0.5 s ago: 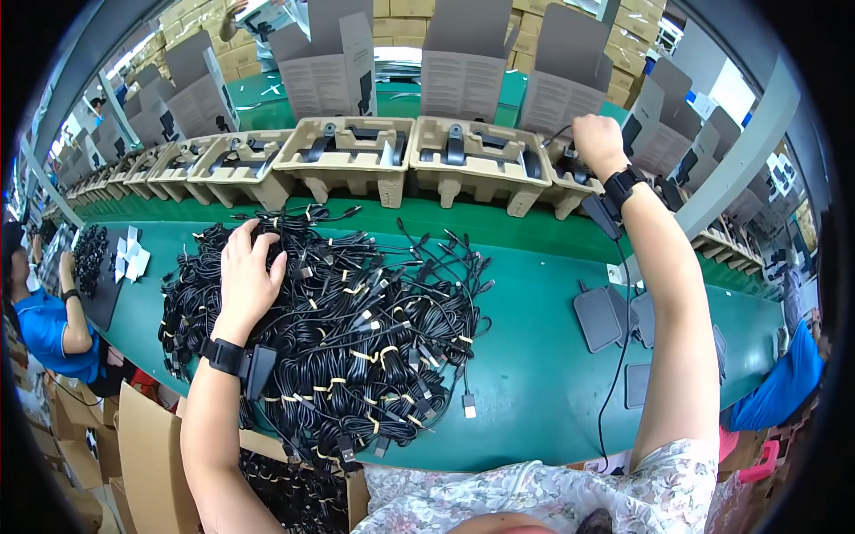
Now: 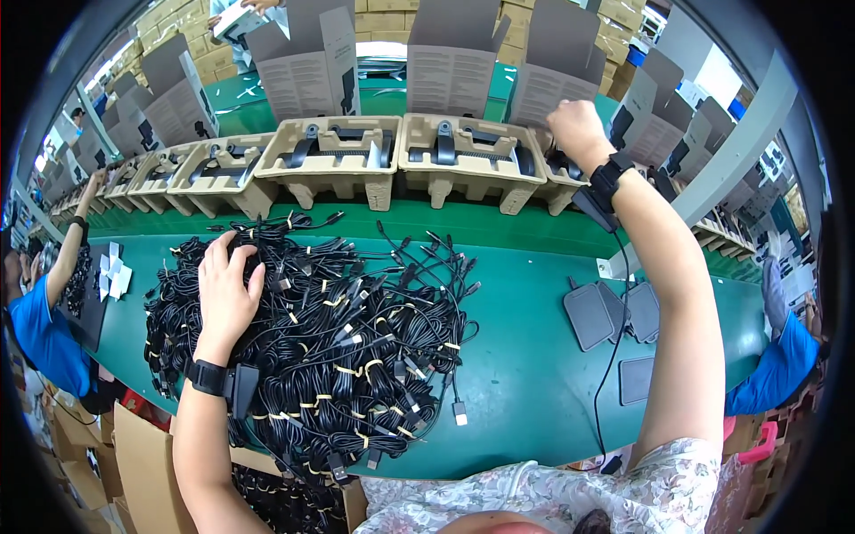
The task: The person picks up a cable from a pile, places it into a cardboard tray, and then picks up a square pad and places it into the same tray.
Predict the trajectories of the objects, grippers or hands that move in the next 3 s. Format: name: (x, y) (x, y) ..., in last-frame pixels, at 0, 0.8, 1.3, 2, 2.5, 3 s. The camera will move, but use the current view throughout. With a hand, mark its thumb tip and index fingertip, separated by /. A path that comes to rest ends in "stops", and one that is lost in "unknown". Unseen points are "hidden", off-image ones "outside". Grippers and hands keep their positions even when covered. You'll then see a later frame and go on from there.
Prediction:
coiled black cable: (558, 150) hidden hidden (574, 172) (574, 172) hidden
dark square pad: (588, 315) (588, 315) (588, 315) (588, 315) (550, 312) (563, 159)
left hand: (259, 269)/(250, 250) (257, 272)/(247, 254) (246, 269)/(240, 253) stops
right hand: (565, 126)/(567, 129) (542, 143)/(549, 138) (547, 145)/(547, 147) (560, 283)/(585, 262) (556, 305)/(557, 285) (569, 129)/(560, 127)

